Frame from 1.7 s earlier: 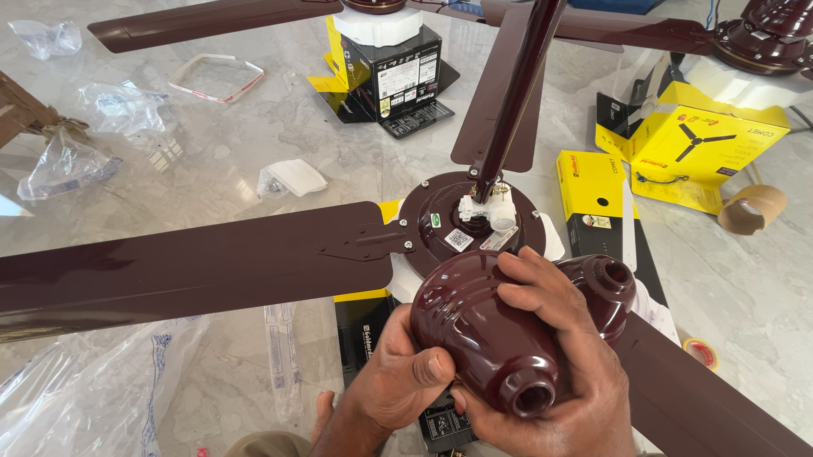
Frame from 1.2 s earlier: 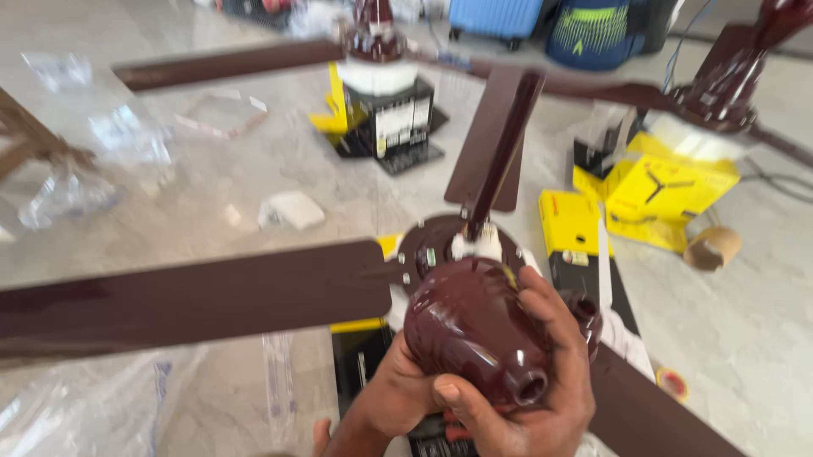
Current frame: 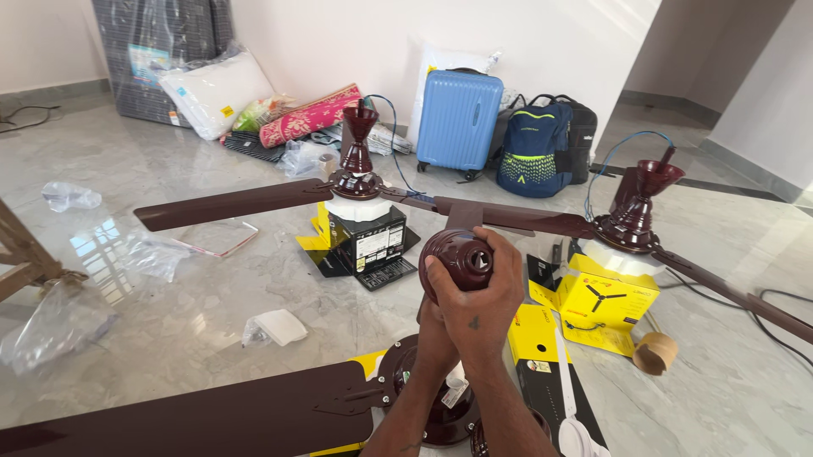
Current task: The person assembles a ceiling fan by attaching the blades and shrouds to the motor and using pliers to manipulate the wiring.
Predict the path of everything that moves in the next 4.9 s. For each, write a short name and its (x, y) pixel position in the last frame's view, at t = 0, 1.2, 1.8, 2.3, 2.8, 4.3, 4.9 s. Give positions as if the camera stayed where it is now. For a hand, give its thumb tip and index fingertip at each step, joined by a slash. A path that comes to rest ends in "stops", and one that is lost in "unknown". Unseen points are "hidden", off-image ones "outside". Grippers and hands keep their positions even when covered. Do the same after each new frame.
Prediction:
maroon cone-shaped fan canopy: (456, 263) (455, 259) (453, 259) (448, 261) (444, 270) (457, 260) (444, 344)
left hand: (485, 307)/(472, 273) (486, 308)/(475, 280) (487, 306)/(467, 270) (486, 305)/(467, 269) (418, 312)/(406, 287) (486, 241)/(474, 236) (470, 311)/(448, 301)
right hand: (434, 261)/(479, 230) (430, 259)/(478, 226) (424, 254)/(470, 226) (417, 259)/(462, 231) (409, 274)/(456, 245) (444, 276)/(453, 260) (433, 320)/(441, 298)

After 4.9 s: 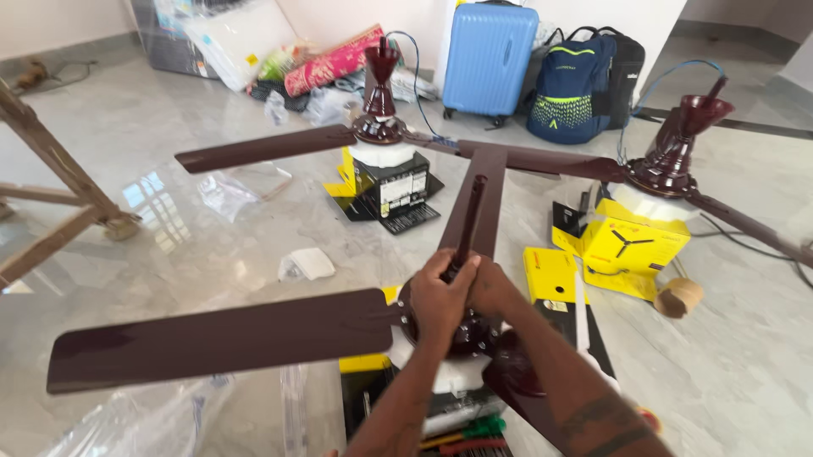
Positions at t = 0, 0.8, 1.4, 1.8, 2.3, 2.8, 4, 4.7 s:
maroon cone-shaped fan canopy: (457, 282) (461, 293) (469, 295) (466, 285) (464, 292) stops
maroon cone-shaped fan canopy: (512, 364) hidden hidden (506, 326) (570, 299) (494, 331) (523, 358) (550, 212)
left hand: (479, 250)/(461, 244) (485, 308)/(446, 272) (486, 326)/(438, 279) (488, 308)/(449, 269) (486, 305)/(434, 267) (470, 325)/(477, 322) (476, 327)/(478, 292) (481, 254)/(462, 221)
right hand: (448, 264)/(455, 245) (538, 309)/(541, 282) (480, 331)/(470, 297) (502, 363)/(506, 346) (564, 353)/(597, 332) (531, 379)/(537, 292) (546, 327)/(552, 316) (536, 209)/(568, 134)

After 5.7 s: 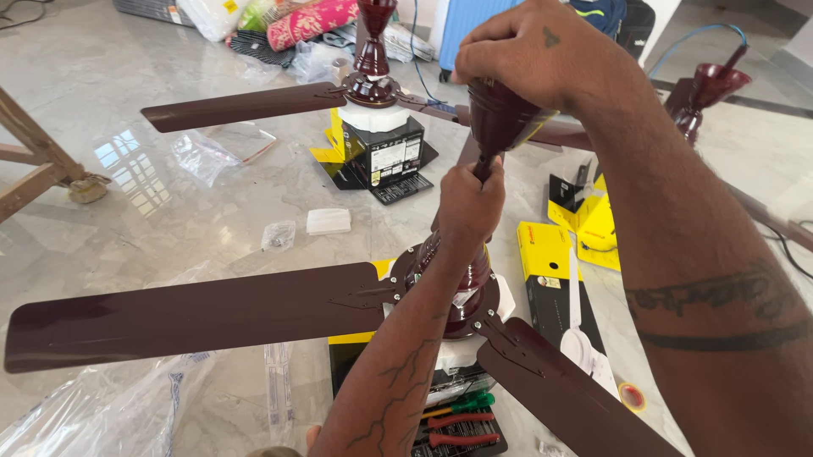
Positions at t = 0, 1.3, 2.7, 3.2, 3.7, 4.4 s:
maroon cone-shaped fan canopy: (506, 112) (482, 117) hidden (514, 130) (506, 127) (510, 136)
left hand: (501, 159)/(493, 187) (520, 146)/(512, 149) (545, 161)/(522, 171) (525, 172)/(511, 181) (528, 184)/(501, 188) (516, 184)/(503, 188)
right hand: (469, 76)/(467, 65) (445, 136)/(439, 83) unknown

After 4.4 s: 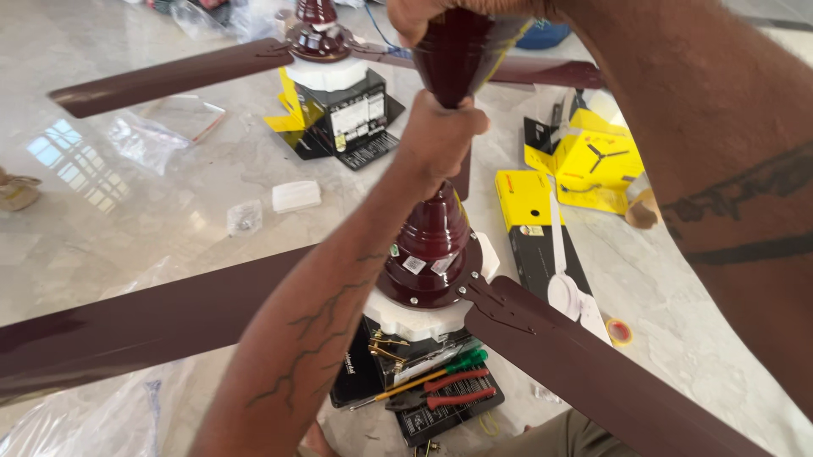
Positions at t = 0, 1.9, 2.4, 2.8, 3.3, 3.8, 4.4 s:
maroon cone-shaped fan canopy: (432, 228) (432, 228) (439, 206) (434, 208) (434, 199) (434, 186) (437, 184)
maroon cone-shaped fan canopy: (464, 53) (437, 128) (449, 103) stops
left hand: (482, 117)/(468, 124) (470, 147)/(457, 166) (444, 249)/(406, 175) (436, 236)/(404, 194) (449, 230)/(404, 174) (436, 229)/(430, 207) (405, 192)/(413, 195)
right hand: (399, 61)/(386, 23) (384, 102)/(413, 108) (513, 136)/(495, 119) (435, 246)/(448, 202) (423, 230)/(437, 183) (437, 234)/(435, 216) (433, 249)/(437, 215)

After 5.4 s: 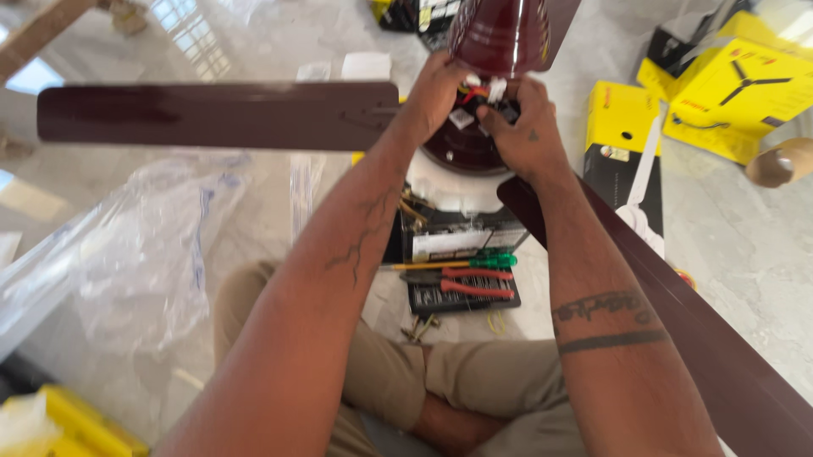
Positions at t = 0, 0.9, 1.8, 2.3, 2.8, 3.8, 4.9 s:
maroon cone-shaped fan canopy: (500, 32) (496, 11) (487, 39) (474, 52) (483, 39) (503, 10) (503, 10)
bundle of blue and black wire: (695, 411) (695, 411) (695, 411) (695, 411) outside outside (475, 348)
left hand: (473, 69)/(479, 64) (470, 48)/(479, 53) (467, 65)/(478, 48) (461, 72)/(448, 53) (578, 219)/(578, 206) outside/(741, 437) (491, 263)/(487, 281)
right hand: (479, 114)/(499, 96) (474, 111)/(503, 84) (473, 112)/(499, 89) (617, 411)/(621, 411) outside outside (516, 452)/(512, 429)

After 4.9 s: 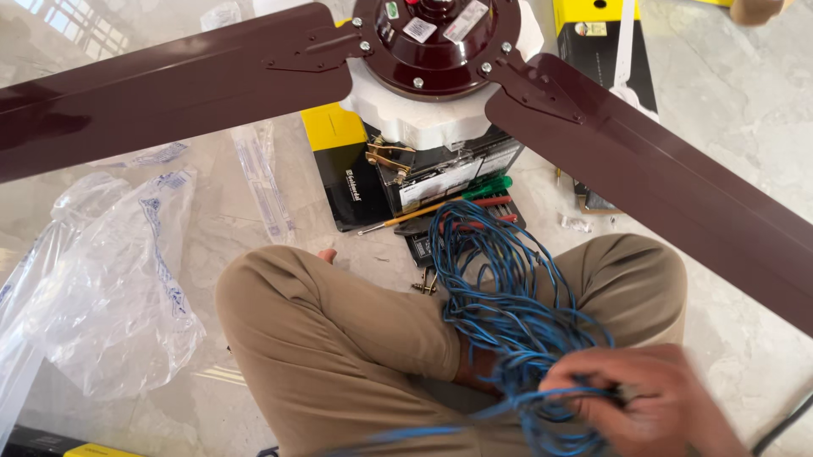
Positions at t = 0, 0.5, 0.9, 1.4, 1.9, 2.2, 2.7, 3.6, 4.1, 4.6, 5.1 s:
bundle of blue and black wire: (514, 311) (492, 320) (465, 321) (532, 269) outside outside outside outside outside outside hidden
left hand: (514, 202)/(507, 223) (312, 319)/(312, 322) (461, 444)/(417, 411) (443, 412)/(396, 365) (124, 261)/(188, 233) (266, 63)/(308, 88) (430, 83)/(453, 108) (444, 16)/outside outside outside outside
right hand: (565, 394)/(556, 371) (438, 456)/(418, 445) (447, 299)/(491, 245) (590, 212)/(586, 215) (699, 181)/(681, 163) (576, 260)/(575, 243) (455, 73)/(464, 45) (495, 2)/outside (533, 29)/(521, 28) outside outside

